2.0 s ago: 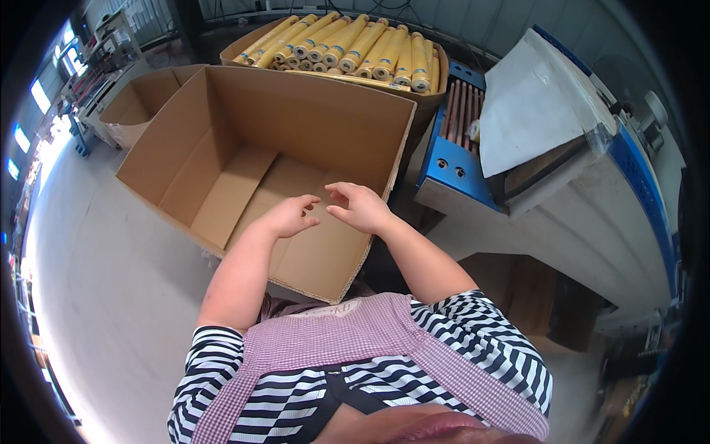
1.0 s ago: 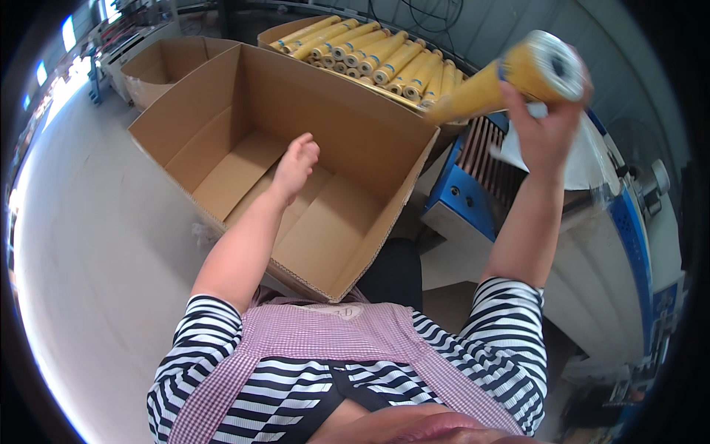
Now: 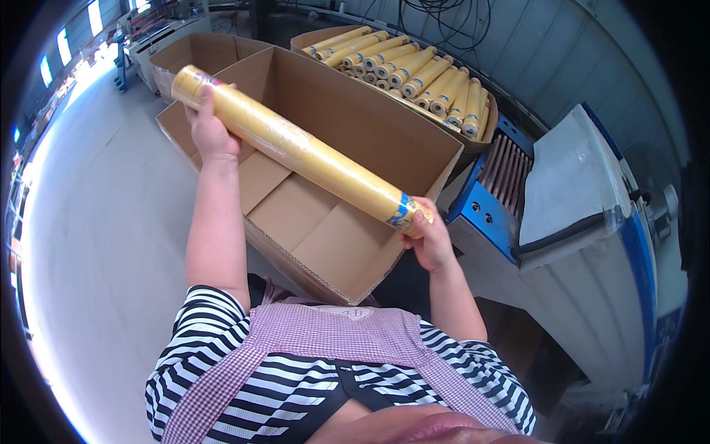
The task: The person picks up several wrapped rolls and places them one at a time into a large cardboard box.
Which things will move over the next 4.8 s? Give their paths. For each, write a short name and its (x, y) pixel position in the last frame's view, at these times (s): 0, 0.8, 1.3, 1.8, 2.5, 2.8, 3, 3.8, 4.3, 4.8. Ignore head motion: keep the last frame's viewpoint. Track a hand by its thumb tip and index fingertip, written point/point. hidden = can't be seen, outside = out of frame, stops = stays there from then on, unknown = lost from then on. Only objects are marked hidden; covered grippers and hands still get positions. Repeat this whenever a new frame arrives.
yellow wrapped roll: (297, 150) (406, 136) (350, 186) (358, 238) (366, 257) stops
yellow wrapped roll: hidden hidden hidden hidden hidden hidden hidden (499, 182) (499, 182) (474, 142)
left hand: (200, 95)/(199, 88) (408, 174)/(391, 142) (367, 201)/(360, 199) (362, 251)/(356, 241) (363, 234)/(367, 224) (346, 218)/(347, 206) (319, 232)/(314, 222) (311, 235)/(300, 237) (313, 237)/(303, 238) (316, 239)/(310, 236)
right hand: (423, 207)/(408, 195) (385, 209)/(369, 200) (368, 229)/(363, 224) (418, 290)/(421, 280) (418, 281)/(432, 262) (417, 255)/(413, 245) (417, 252)/(418, 243) (408, 257)/(411, 246) (452, 185)/(453, 159) (493, 165)/(494, 142)

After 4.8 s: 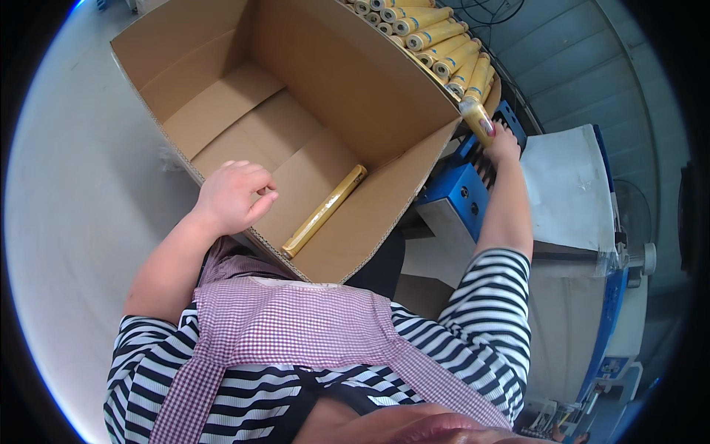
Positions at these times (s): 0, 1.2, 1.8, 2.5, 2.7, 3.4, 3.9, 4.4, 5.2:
yellow wrapped roll: (478, 120) (355, 106) (202, 70) (113, 101) (186, 93) (289, 182) stops
yellow wrapped roll: hidden hidden (468, 136) (408, 71) (358, 112) (307, 202) stops
left hand: (273, 196)/(266, 192) (218, 57)/(228, 40) (53, 102)/(66, 85) unknown
right hand: (490, 151)/(499, 128) (370, 147)/(399, 72) (484, 171)/(491, 149) (488, 57)/(499, 18) (365, 99)/(371, 70) (388, 184)/(394, 162) (393, 185)/(383, 181) (374, 164)/(383, 160) (359, 184)/(362, 181)

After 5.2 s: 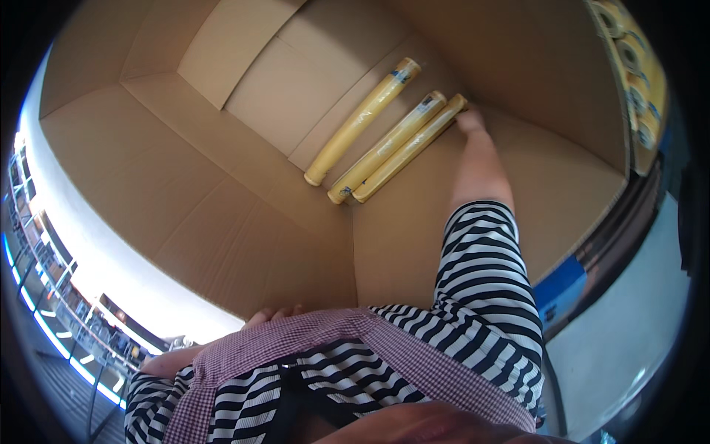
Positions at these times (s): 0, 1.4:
yellow wrapped roll: (410, 149) (395, 162)
right hand: (457, 113)/(461, 106) (420, 111)/(421, 101)

